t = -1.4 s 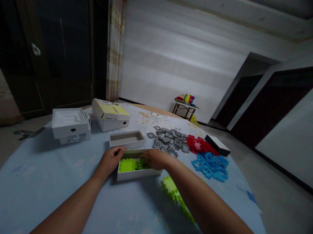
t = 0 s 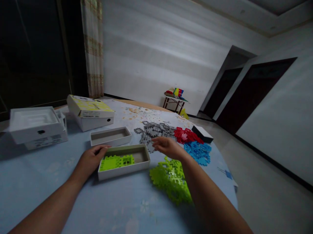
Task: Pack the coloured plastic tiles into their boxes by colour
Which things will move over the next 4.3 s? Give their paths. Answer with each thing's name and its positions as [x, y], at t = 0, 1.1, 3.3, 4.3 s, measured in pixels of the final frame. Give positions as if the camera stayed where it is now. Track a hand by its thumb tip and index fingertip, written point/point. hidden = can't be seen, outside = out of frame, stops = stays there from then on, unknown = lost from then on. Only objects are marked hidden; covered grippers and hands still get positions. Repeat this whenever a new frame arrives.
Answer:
right hand: [156, 148]/[151, 142] [169, 191]/[169, 161] [209, 198]/[193, 181] [177, 168]/[179, 155]

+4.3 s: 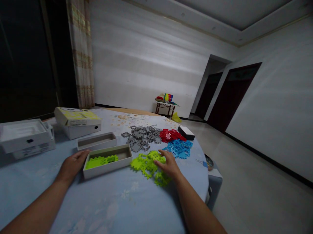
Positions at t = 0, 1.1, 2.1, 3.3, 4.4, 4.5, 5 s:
lime green window tile: hidden [149, 170] [153, 156] [145, 155] [111, 158] stops
right hand: [156, 162]/[159, 151] [145, 180]/[145, 161] [151, 159]/[153, 148] [144, 160]/[141, 149] [110, 168]/[104, 153] [110, 165]/[106, 151] [115, 159]/[113, 152]

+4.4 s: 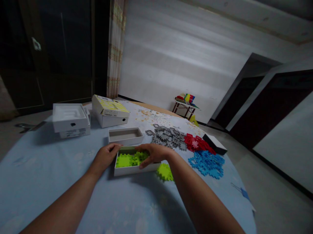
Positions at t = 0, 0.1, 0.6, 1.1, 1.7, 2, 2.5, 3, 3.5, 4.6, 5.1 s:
lime green window tile: [140, 157] [140, 157] [140, 157] [139, 157] [139, 157] [130, 155] [125, 159] stops
left hand: [122, 145]/[123, 147] [122, 145]/[123, 147] [122, 145]/[123, 148] [122, 145]/[123, 147] [122, 145]/[123, 148] [122, 145]/[124, 147] [124, 146]/[125, 147] [126, 148]/[125, 145] [127, 165]/[129, 152] [122, 145]/[121, 143] [120, 145]/[119, 145]
right hand: [141, 170]/[134, 149] [142, 167]/[136, 148] [145, 160]/[142, 150] [142, 168]/[137, 151] [143, 153]/[138, 145] [135, 149]/[131, 143] [134, 156]/[126, 151] [142, 154]/[138, 144] [143, 165]/[138, 152] [171, 154]/[168, 148] [169, 172]/[168, 157]

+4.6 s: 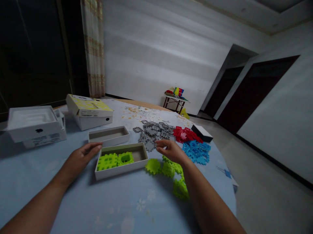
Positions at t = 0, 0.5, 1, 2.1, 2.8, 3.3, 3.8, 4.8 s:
solid lime green tiles: [153, 166] [154, 163] [154, 165] [157, 148] [138, 154] [139, 158] stops
right hand: [156, 150]/[154, 144] [156, 168]/[154, 153] [157, 173]/[150, 157] [156, 158]/[154, 139] [141, 161]/[131, 149] [151, 145]/[143, 142] [143, 156]/[134, 155] [166, 158]/[167, 149]

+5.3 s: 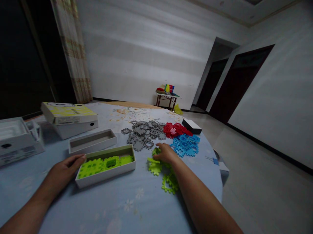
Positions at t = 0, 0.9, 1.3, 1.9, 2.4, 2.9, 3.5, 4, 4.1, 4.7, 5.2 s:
stack of lime green lattice tiles: [156, 166] [152, 163] [154, 165] [152, 163] [147, 155] [122, 158] [123, 161] [126, 160] stops
right hand: [154, 158]/[156, 145] [152, 171]/[147, 155] [154, 171]/[152, 153] [155, 172]/[148, 155] [149, 164]/[143, 146] [128, 166]/[116, 150] [128, 166]/[116, 157] [127, 162]/[119, 154] [126, 161]/[119, 152] [129, 163]/[123, 158] [164, 168]/[162, 150]

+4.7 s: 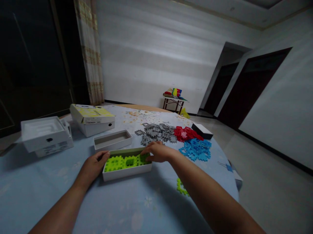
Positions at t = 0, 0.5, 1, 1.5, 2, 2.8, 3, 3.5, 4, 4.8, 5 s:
lime green tile: hidden [181, 163] [178, 161] [166, 152] [165, 151] [164, 153] [165, 152] [162, 160] [165, 156] [139, 154] [140, 154]
lime green frame tile: hidden [186, 184] [179, 175] [167, 164] [168, 167] stops
right hand: [147, 162]/[140, 156] [179, 169]/[176, 152] [176, 183]/[174, 159] [164, 157]/[166, 148] [162, 154]/[166, 146] [163, 158]/[164, 146] [164, 155]/[165, 144] [163, 161]/[160, 152] [165, 154]/[163, 151] [140, 152]/[139, 145] [147, 149]/[146, 143]

